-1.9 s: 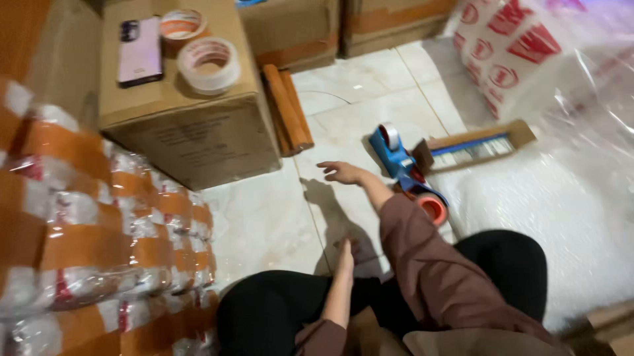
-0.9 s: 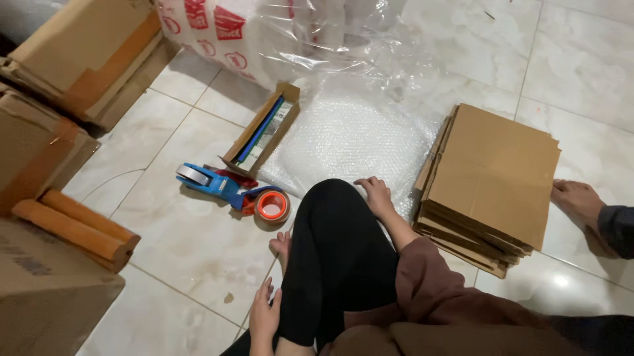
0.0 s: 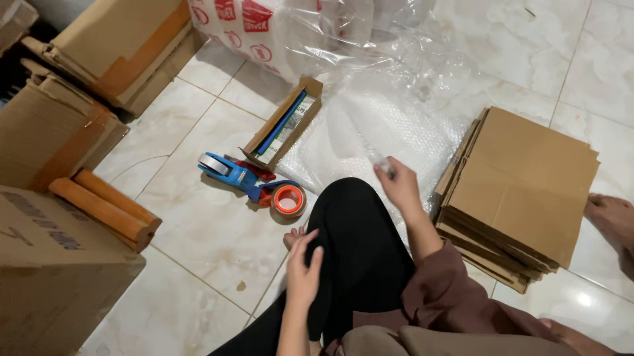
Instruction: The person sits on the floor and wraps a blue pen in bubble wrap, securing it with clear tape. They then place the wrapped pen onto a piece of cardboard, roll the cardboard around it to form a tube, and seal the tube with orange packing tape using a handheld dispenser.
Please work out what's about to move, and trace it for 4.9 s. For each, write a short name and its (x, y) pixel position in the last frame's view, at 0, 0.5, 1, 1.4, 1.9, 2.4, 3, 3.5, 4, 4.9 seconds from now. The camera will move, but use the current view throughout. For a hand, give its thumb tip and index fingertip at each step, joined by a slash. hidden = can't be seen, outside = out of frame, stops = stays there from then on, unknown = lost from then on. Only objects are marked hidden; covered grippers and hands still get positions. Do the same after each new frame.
small bubble wrap sheet: (362, 133) (262, 191) (187, 242) (218, 247) (212, 264) (206, 259) stops
blue pen: (281, 123) (281, 123) (281, 123) (281, 123) (281, 123) (281, 123) (281, 123) (290, 118) (287, 113) (252, 277)
left hand: (318, 247)/(317, 231) (207, 249)/(185, 249) (160, 332)/(133, 348) (213, 296)/(213, 296) (213, 322)/(199, 315) (230, 311)/(194, 304) (267, 264)/(266, 256) (269, 263)/(269, 256) (268, 265)/(269, 257) (227, 311)/(231, 299)
right hand: (375, 166)/(375, 167) (299, 252)/(270, 247) (246, 267)/(232, 266) (229, 309)/(224, 299) (254, 286)/(233, 262) (250, 208)/(251, 197) (278, 145)/(260, 134) (274, 150)/(262, 143) (264, 136)/(263, 135) (263, 265)/(252, 265)

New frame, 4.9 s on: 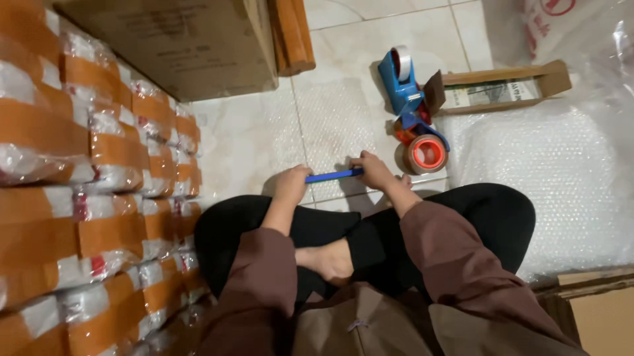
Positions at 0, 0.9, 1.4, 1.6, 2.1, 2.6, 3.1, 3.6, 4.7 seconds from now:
left hand: (304, 180)/(313, 175) (307, 173)/(310, 171) (307, 177)/(308, 168) (306, 173)/(308, 168) (307, 168)/(308, 169) (306, 169)/(307, 169) (306, 170)/(307, 171) (303, 175)/(306, 173) (319, 183)/(320, 187)
right hand: (356, 177)/(350, 169) (340, 167)/(336, 165) (335, 168)/(333, 166) (334, 168)/(333, 167) (332, 167)/(332, 167) (333, 167)/(332, 167) (335, 167)/(334, 165) (328, 171)/(326, 170) (331, 178)/(327, 176)

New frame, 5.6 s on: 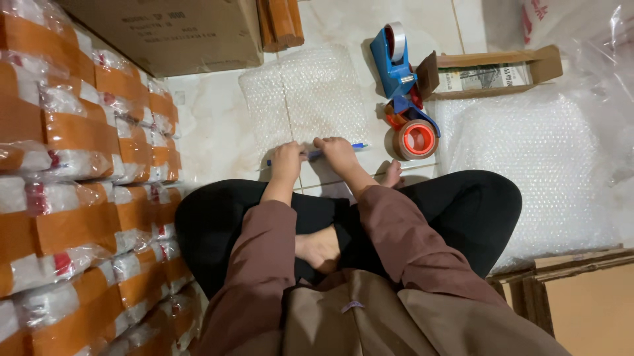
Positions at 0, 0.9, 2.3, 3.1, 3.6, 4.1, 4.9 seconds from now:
right hand: (323, 146)/(316, 145) (339, 144)/(340, 144) (339, 148)/(335, 150) (337, 155)/(333, 148) (339, 154)/(331, 141) (338, 149)/(331, 145) (341, 143)/(347, 138)

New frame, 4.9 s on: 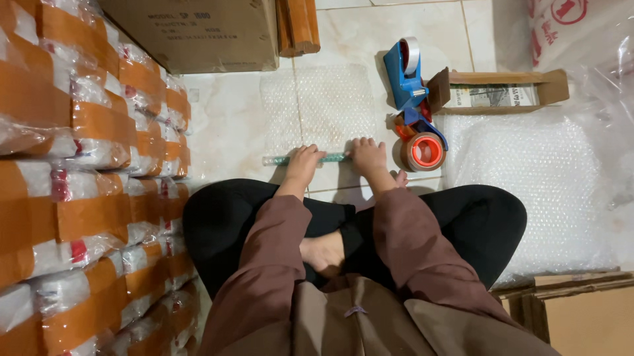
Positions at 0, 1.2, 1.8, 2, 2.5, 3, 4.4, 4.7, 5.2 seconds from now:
small bubble wrap sheet: (319, 117) (320, 122) (319, 121) (319, 120) (319, 125) (319, 124) (322, 138) stops
left hand: (319, 160)/(325, 158) (319, 157)/(322, 156) (321, 160)/(320, 154) (321, 158)/(320, 153) (323, 155)/(321, 153) (322, 153)/(320, 146) (325, 166)/(326, 160) (325, 158)/(326, 154) (323, 151)/(321, 149)
right hand: (348, 151)/(355, 147) (331, 159)/(329, 164) (330, 151)/(329, 154) (330, 152)/(328, 153) (332, 150)/(326, 150) (331, 149)/(328, 152) (332, 160)/(331, 158) (333, 155)/(333, 154) (332, 158)/(330, 152)

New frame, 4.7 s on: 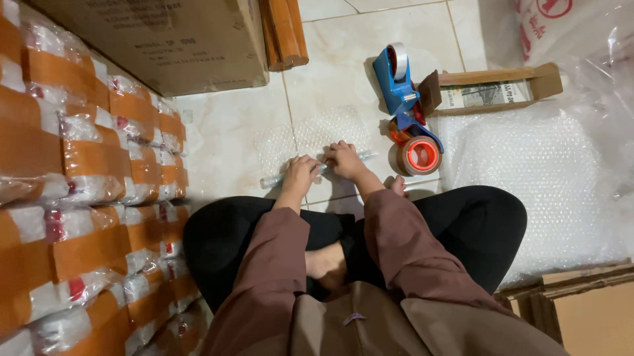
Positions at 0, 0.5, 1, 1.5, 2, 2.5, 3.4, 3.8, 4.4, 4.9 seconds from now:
small bubble wrap sheet: (314, 146) (314, 145) (316, 150) (316, 151) (315, 156) (316, 160) (314, 163) (312, 164) stops
left hand: (319, 169)/(320, 165) (317, 162)/(315, 160) (320, 167)/(317, 165) (321, 163)/(317, 160) (319, 162)/(316, 163) (315, 163)/(312, 164) (312, 160)/(310, 160) (310, 156)/(309, 150) (311, 156)/(309, 157) (306, 166)/(311, 165)
right hand: (327, 165)/(328, 164) (326, 168)/(324, 162) (326, 170)/(324, 164) (326, 164)/(324, 160) (324, 170)/(323, 163) (324, 165)/(323, 163) (323, 161)/(320, 161) (319, 161)/(317, 162) stops

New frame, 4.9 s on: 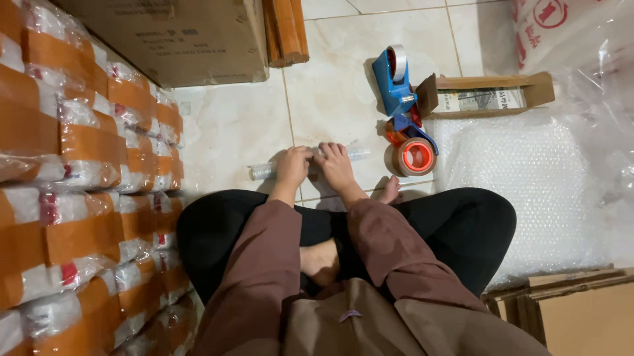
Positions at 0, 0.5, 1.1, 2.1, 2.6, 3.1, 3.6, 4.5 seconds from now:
left hand: (307, 162)/(312, 161) (313, 160)/(316, 162) (309, 153)/(317, 152) (313, 153)/(315, 154) (306, 155)/(305, 156) (311, 156)/(314, 151) (306, 159)/(309, 152) (337, 146)/(344, 144)
right hand: (316, 159)/(316, 157) (398, 135)/(413, 119) (403, 98)/(414, 87) (351, 116)/(351, 116) (312, 147)/(323, 146) (317, 156)/(324, 157) (349, 145)/(348, 141) (407, 91)/(408, 90)

